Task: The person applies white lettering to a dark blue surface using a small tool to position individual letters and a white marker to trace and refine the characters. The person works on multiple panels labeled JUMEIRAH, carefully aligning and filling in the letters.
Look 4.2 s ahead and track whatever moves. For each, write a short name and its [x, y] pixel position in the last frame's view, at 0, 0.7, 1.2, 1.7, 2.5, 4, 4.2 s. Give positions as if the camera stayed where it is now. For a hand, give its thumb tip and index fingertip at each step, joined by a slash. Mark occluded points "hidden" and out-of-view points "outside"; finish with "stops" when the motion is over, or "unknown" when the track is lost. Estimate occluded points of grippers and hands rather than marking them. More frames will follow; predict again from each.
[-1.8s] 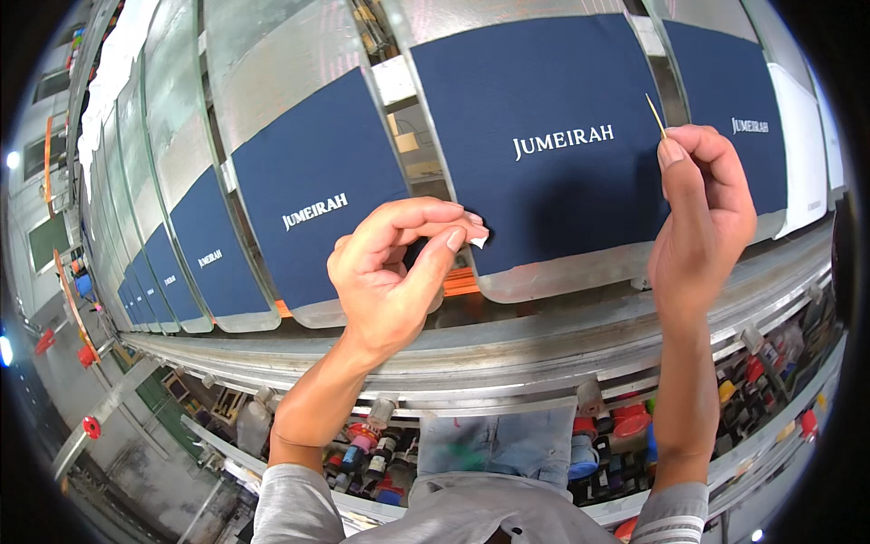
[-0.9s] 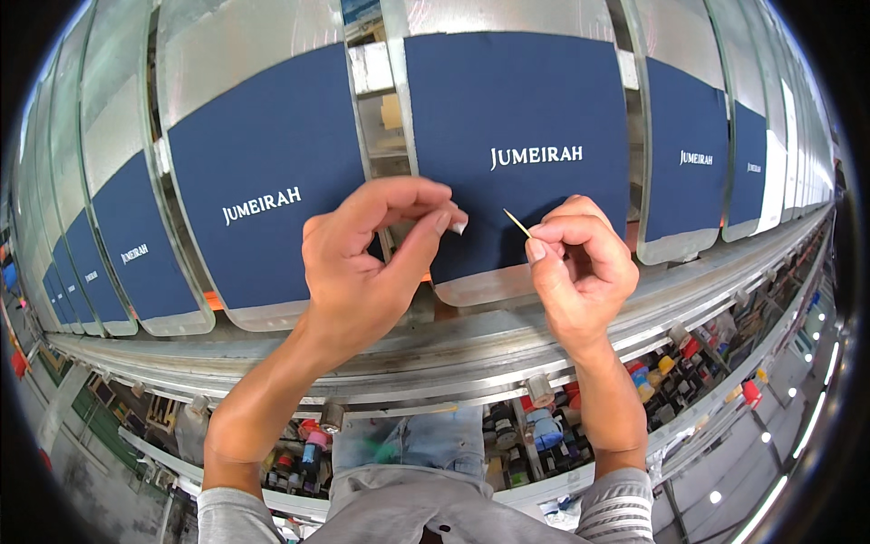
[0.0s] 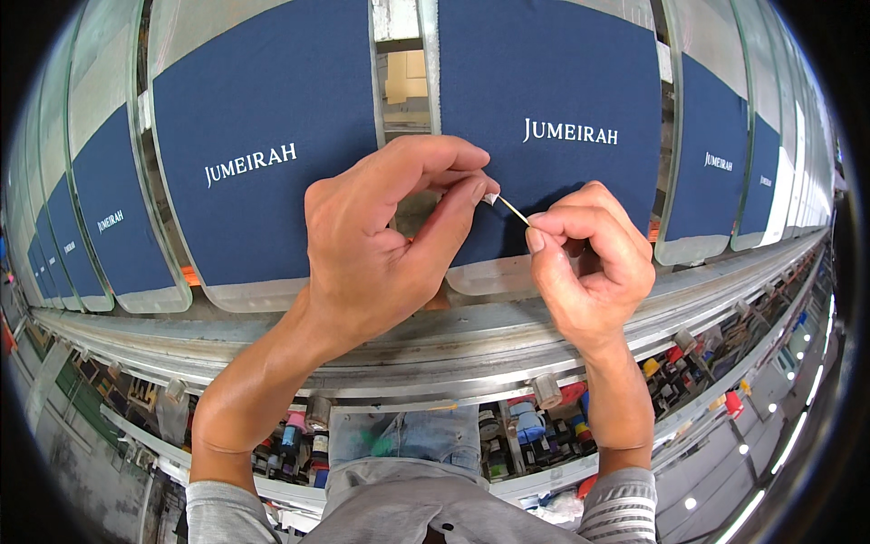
wooden toothpick: [517, 212] [549, 164] [541, 166] stops
left hand: [465, 177]/[472, 156] [459, 185]/[470, 165] [452, 190]/[470, 170] stops
right hand: [540, 231]/[546, 228] [564, 197]/[573, 187] stops

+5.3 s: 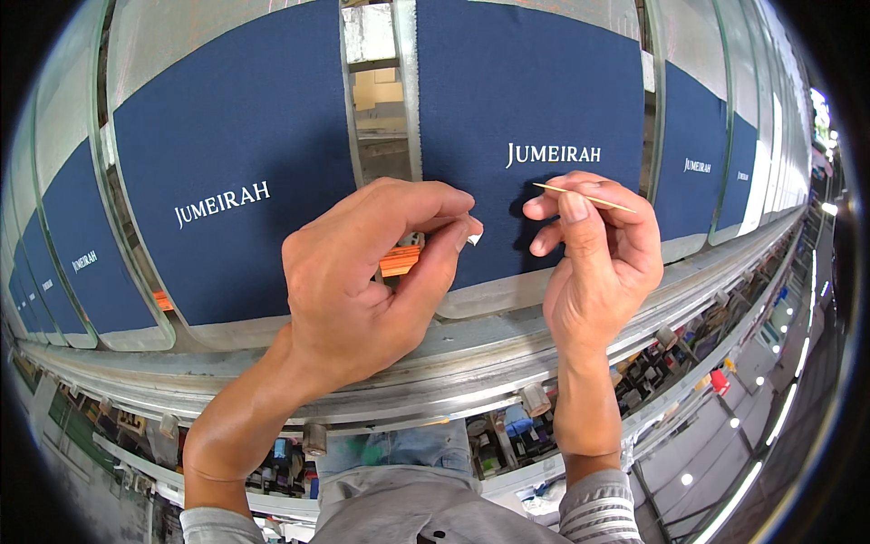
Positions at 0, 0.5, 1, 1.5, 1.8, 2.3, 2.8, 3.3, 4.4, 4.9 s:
wooden toothpick: [582, 196] [544, 211] [542, 209] [547, 208] [547, 207] [581, 223] [663, 227] [678, 226] [432, 327] [412, 311]
left hand: [436, 224]/[454, 204] [440, 227]/[455, 207] [437, 229]/[456, 206] [441, 230]/[460, 207] [440, 228]/[459, 205] [437, 225]/[452, 208] [438, 222]/[451, 206] [444, 214]/[453, 191] [213, 344]/[206, 327] [214, 339]/[213, 328]
right hand: [575, 202]/[585, 192] [534, 206]/[550, 213] [533, 205]/[549, 213] [539, 203]/[552, 207] [539, 205]/[554, 203] [568, 215]/[592, 217] [661, 221]/[671, 222] [678, 218]/[676, 215] [430, 319]/[443, 321] [407, 305]/[419, 305]

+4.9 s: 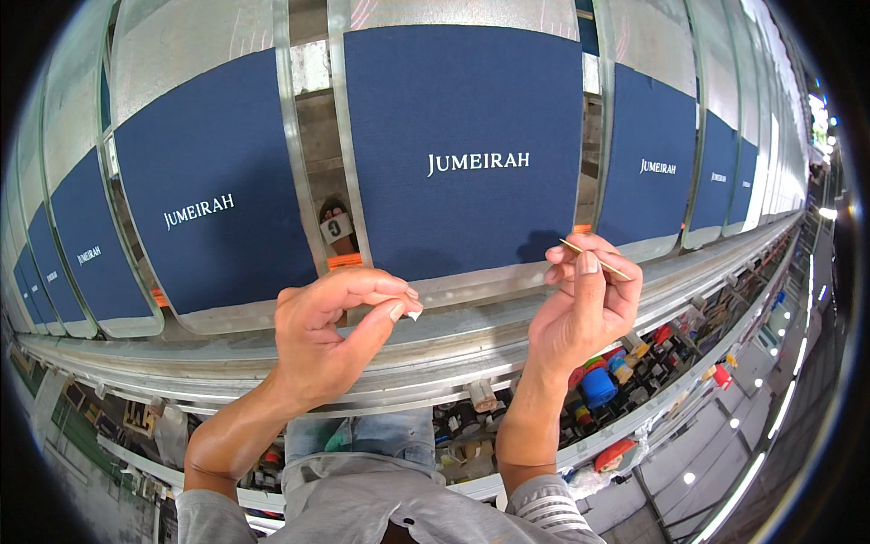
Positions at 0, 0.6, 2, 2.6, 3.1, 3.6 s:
wooden toothpick: [595, 258] [591, 258] hidden [692, 264] [695, 250] [678, 248]
left hand: [389, 303]/[402, 289] [390, 303]/[404, 290] [509, 420]/[501, 400] [556, 409]/[549, 397] [539, 386]/[532, 374] [525, 378]/[518, 366]
right hand: [592, 254]/[601, 253] [585, 253]/[595, 253] [663, 327]/[663, 323] [691, 273]/[690, 270] [694, 254]/[693, 250] [681, 248]/[683, 243]

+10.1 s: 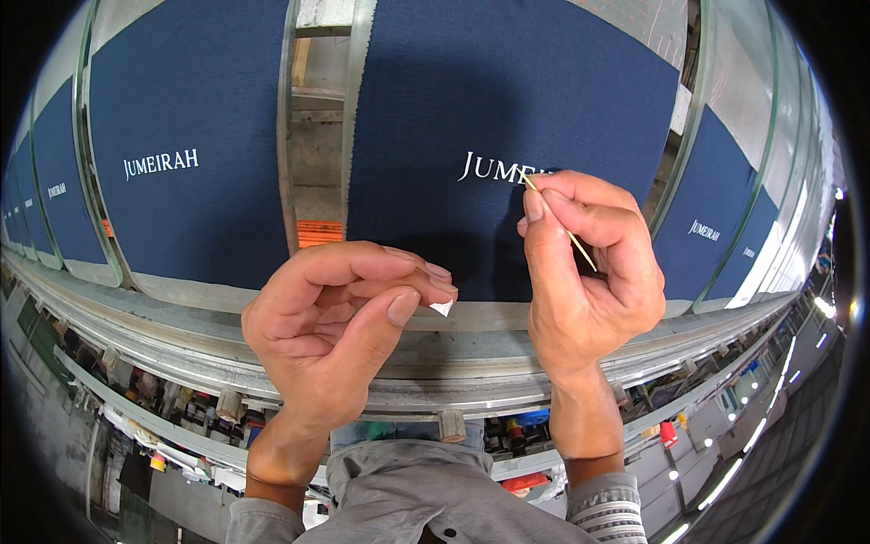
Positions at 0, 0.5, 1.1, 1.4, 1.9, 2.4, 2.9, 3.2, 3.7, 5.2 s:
wooden toothpick: [557, 219] [558, 222] [559, 230] [593, 243] [582, 327] [572, 372] [527, 272] [515, 270] hidden hidden
right hand: [535, 200]/[553, 207] [537, 199]/[552, 210] [537, 209]/[556, 216] [567, 217]/[594, 226] [567, 318]/[576, 325] [554, 385]/[567, 369] [526, 292]/[539, 283] [523, 288]/[532, 279] [538, 385]/[546, 391] [418, 407]/[410, 402]

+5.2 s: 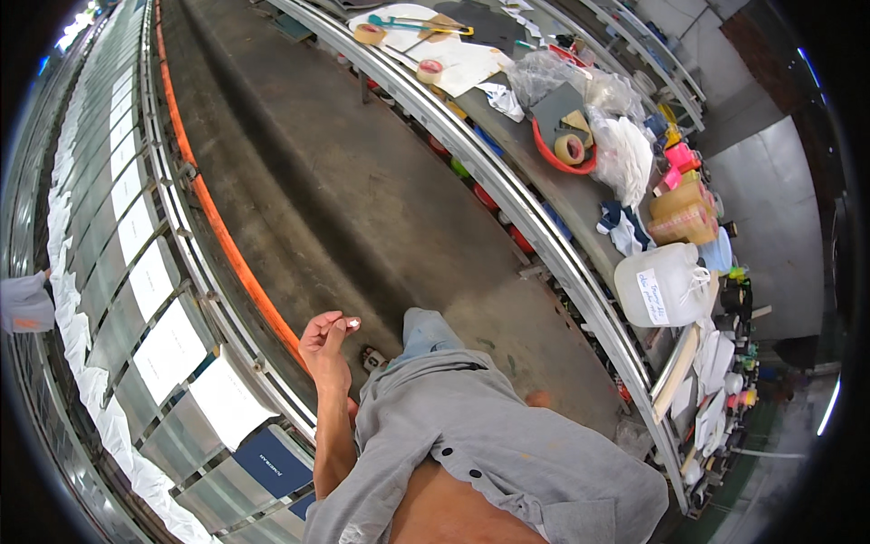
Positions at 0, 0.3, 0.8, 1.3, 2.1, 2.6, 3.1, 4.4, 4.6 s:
wooden toothpick: hidden [498, 268] [512, 152] hidden hidden hidden hidden hidden hidden
small crumpled white rag: [502, 99] [502, 99] [502, 99] [504, 95] [504, 87] [500, 92] [496, 79] hidden hidden
left hand: [339, 321]/[339, 315] [339, 290]/[340, 285] [361, 144]/[360, 142] [450, 98]/[447, 101] [480, 111]/[478, 107] [488, 102]/[489, 97] [485, 103]/[489, 99] [402, 194]/[403, 194] [428, 260]/[425, 267]
right hand: [528, 383]/[527, 389] [500, 272]/[502, 275] [513, 154]/[514, 157] [507, 124]/[508, 131] [497, 112]/[499, 116] [501, 111]/[500, 108] [501, 98]/[494, 101] [424, 163]/[418, 164] [452, 220]/[446, 218]

